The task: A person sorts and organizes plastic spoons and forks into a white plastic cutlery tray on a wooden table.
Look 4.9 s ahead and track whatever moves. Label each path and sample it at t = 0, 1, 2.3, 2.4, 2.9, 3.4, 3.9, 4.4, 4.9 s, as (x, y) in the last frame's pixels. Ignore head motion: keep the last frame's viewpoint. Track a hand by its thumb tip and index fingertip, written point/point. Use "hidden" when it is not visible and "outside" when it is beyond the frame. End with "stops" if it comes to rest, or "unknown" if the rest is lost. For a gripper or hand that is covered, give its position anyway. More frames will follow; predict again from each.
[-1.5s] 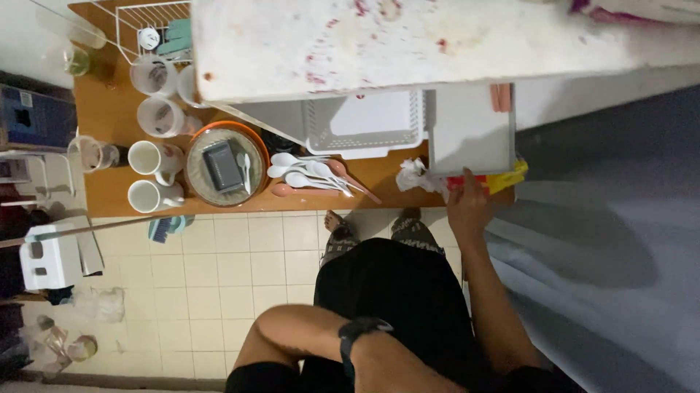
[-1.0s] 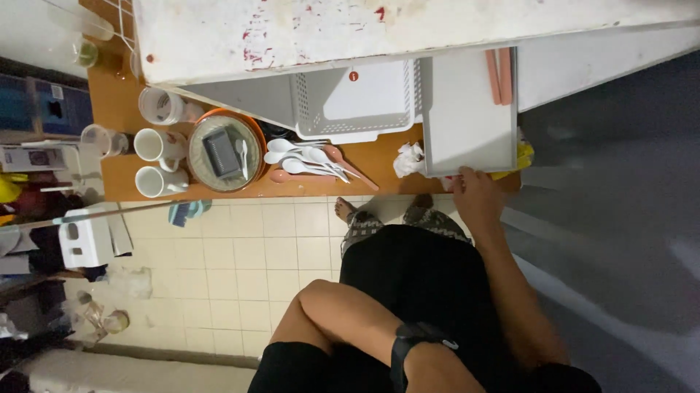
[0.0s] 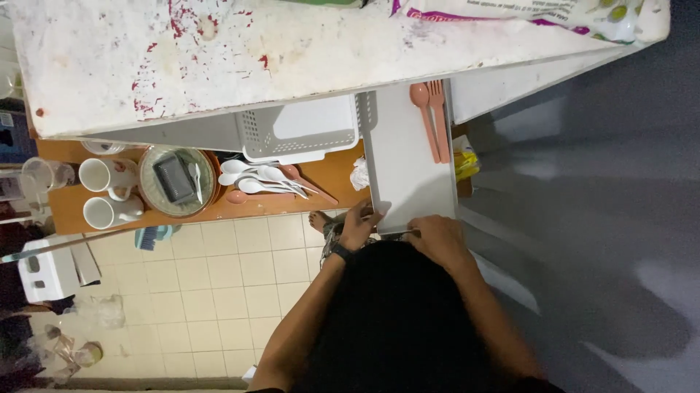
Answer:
white rectangular plastic tray: (410, 153) (405, 174) (413, 127) (412, 124) (409, 123) (409, 123) (409, 123) (412, 129) (410, 137)
pink plastic spoon: (427, 118) (422, 143) (414, 160) (410, 163) (327, 195) (311, 175) (315, 175) (319, 181) (319, 181)
left hand: (384, 209)/(377, 197) (380, 234)/(375, 220) (379, 169)/(375, 161) (376, 167)/(372, 158) (331, 215)/(332, 207) (286, 233)/(288, 223) (283, 231)/(287, 225) (343, 206)/(346, 199) (375, 179)/(368, 165)
right hand: (406, 230)/(410, 221) (429, 171)/(436, 171) (423, 191)/(427, 191) (417, 193)/(422, 193) (344, 214)/(353, 212) (320, 189)/(329, 191) (320, 192)/(324, 193) (400, 180)/(401, 166) (403, 189)/(400, 186)

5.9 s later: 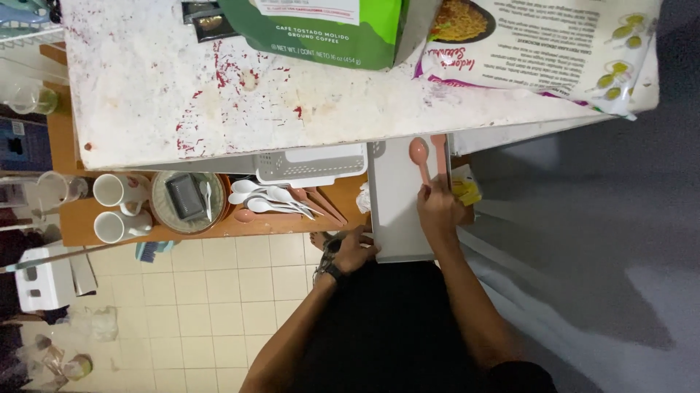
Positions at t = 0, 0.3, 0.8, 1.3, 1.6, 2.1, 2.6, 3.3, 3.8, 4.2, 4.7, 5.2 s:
white rectangular plastic tray: (407, 194) (408, 193) (413, 184) (419, 168) (418, 160) (419, 157) (419, 157) (419, 157) (418, 162) (413, 186) (406, 208) (407, 208)
pink plastic spoon: (422, 166) (424, 173) (416, 182) (420, 185) (410, 192) (331, 209) (336, 196) (335, 203) stops
left hand: (376, 248)/(372, 230) (377, 246)/(373, 229) (382, 226)/(377, 211) (384, 195)/(379, 186) (379, 186)/(376, 178) (322, 250)/(320, 247) (295, 264)/(297, 261) (334, 241)/(334, 243) (374, 211)/(374, 199) (383, 226)/(377, 207) (374, 260)/(369, 239) (372, 263)/(370, 244)
right hand: (425, 185)/(431, 188) (428, 193)/(431, 200) (421, 202)/(421, 204) (424, 207)/(425, 209) (414, 215)/(414, 216) (346, 225)/(348, 226) (344, 206)/(344, 205) (398, 210)/(400, 197) (422, 203)/(420, 198) (413, 242)/(415, 245) (439, 191)/(443, 188) (438, 190)/(445, 190)

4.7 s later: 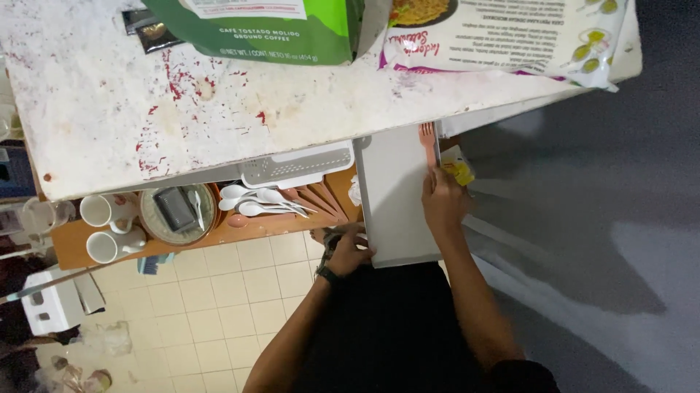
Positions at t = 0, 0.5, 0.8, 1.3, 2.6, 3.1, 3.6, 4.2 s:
white rectangular plastic tray: (399, 194) (400, 194) (399, 192) (400, 180) (406, 143) stops
pink plastic fork: (430, 151) (429, 149) (426, 154) (429, 158) (300, 209) (296, 196) (302, 193) (314, 200)
left hand: (373, 249)/(366, 228) (371, 253)/(367, 233) (369, 252)/(366, 232) (373, 236)/(369, 217) (319, 250)/(318, 245) (289, 262)/(292, 259) (290, 257)/(292, 252) (343, 226)/(346, 219)
right hand: (430, 174)/(433, 170) (430, 172)/(436, 172) (429, 177)/(435, 177) (432, 182)/(436, 184) (332, 224)/(338, 221) (310, 202)/(317, 201) (314, 208)/(318, 204) (405, 197)/(407, 181)

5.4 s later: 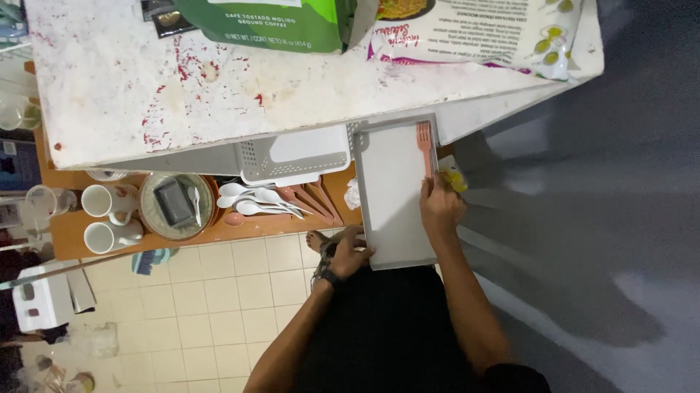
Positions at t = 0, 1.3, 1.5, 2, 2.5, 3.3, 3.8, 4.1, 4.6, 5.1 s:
white rectangular plastic tray: (397, 193) (405, 167) (405, 161) (402, 156) (402, 156) (402, 156) (405, 155) (402, 164) (397, 188) (399, 198)
pink plastic fork: (425, 151) (420, 173) (414, 176) (338, 204) (297, 200) (292, 201) (300, 203) stops
pink plastic fork: hidden (423, 131) (423, 131) (423, 131) (423, 131) (423, 131) (423, 131) (423, 131) (423, 131) (424, 155)
left hand: (371, 248)/(364, 229) (377, 201)/(371, 192) (375, 184)/(369, 176) (346, 223)/(345, 216) (294, 257)/(293, 256) (287, 256)/(290, 255) (337, 228)/(340, 223) (365, 209)/(359, 193) (369, 243)/(366, 227) (371, 258)/(366, 242)
right hand: (429, 181)/(435, 177) (429, 204)/(429, 207) (423, 206)/(424, 212) (354, 230)/(360, 225) (305, 214)/(312, 215) (303, 218)/(308, 216) (404, 209)/(404, 196) (404, 214)/(405, 217) (410, 217)/(416, 212) (427, 182)/(432, 185)

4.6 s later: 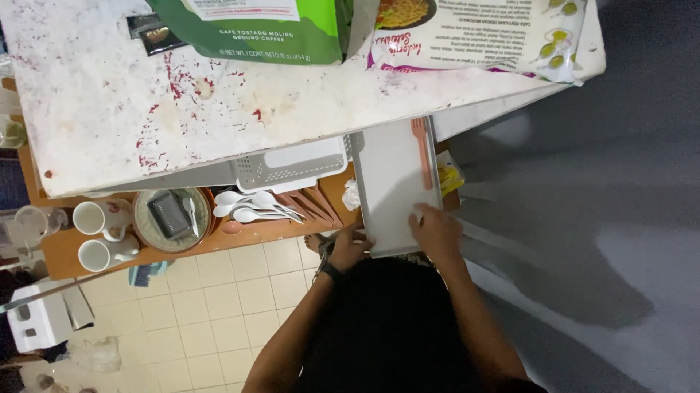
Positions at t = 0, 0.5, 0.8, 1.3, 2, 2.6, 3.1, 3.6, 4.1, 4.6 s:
white rectangular plastic tray: (397, 186) (400, 195) (401, 197) (400, 187) (401, 154) (394, 150) (394, 150) (394, 150) (399, 152) (398, 169)
pink plastic fork: (422, 151) (422, 151) (424, 152) (417, 157) (397, 179) (303, 205) (291, 199) (294, 200) (309, 205) (309, 205)
left hand: (372, 242)/(368, 226) (375, 257)/(368, 241) (374, 259)/(369, 244) (375, 239)/(369, 224) (370, 191)/(363, 182) (302, 263)/(302, 262) (277, 275)/(279, 274) (280, 271)/(283, 270) (334, 227)/(337, 223) (369, 216)/(359, 197)
right hand: (412, 214)/(417, 208) (426, 178)/(432, 180) (429, 178)/(432, 185) (426, 183)/(429, 186) (407, 206)/(410, 205) (308, 225)/(315, 226) (285, 211)/(291, 211) (283, 214)/(290, 210) (397, 201)/(397, 188) (400, 224)/(402, 226)

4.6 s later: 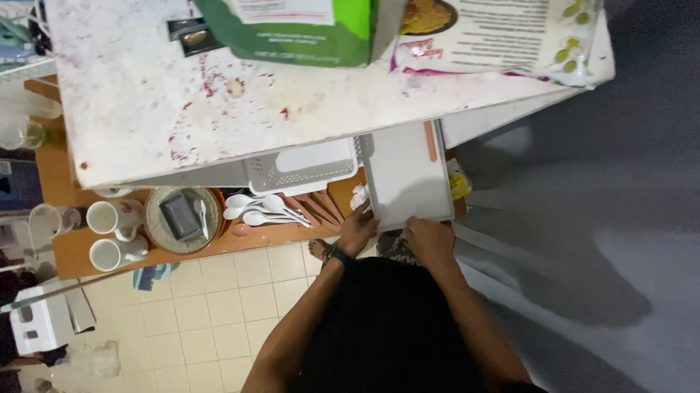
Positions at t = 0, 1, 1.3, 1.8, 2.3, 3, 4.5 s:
white rectangular plastic tray: (407, 174) (405, 200) (405, 199) (407, 183) (410, 161) (403, 158) (403, 158)
pink plastic fork: (430, 141) (428, 157) (423, 159) (422, 170) (412, 180) (305, 212) (292, 214)
left hand: (378, 219)/(368, 200) (378, 263)/(370, 239) (375, 262)/(370, 239) (380, 235)/(375, 221) (378, 201)/(373, 191) (321, 266)/(321, 261) (322, 252)/(323, 250)
right hand: (408, 228)/(410, 230) (433, 184)/(437, 185) (432, 185)/(436, 189) (433, 197)/(436, 200) (424, 209)/(428, 209) (317, 231)/(329, 233) (371, 216)/(368, 209)

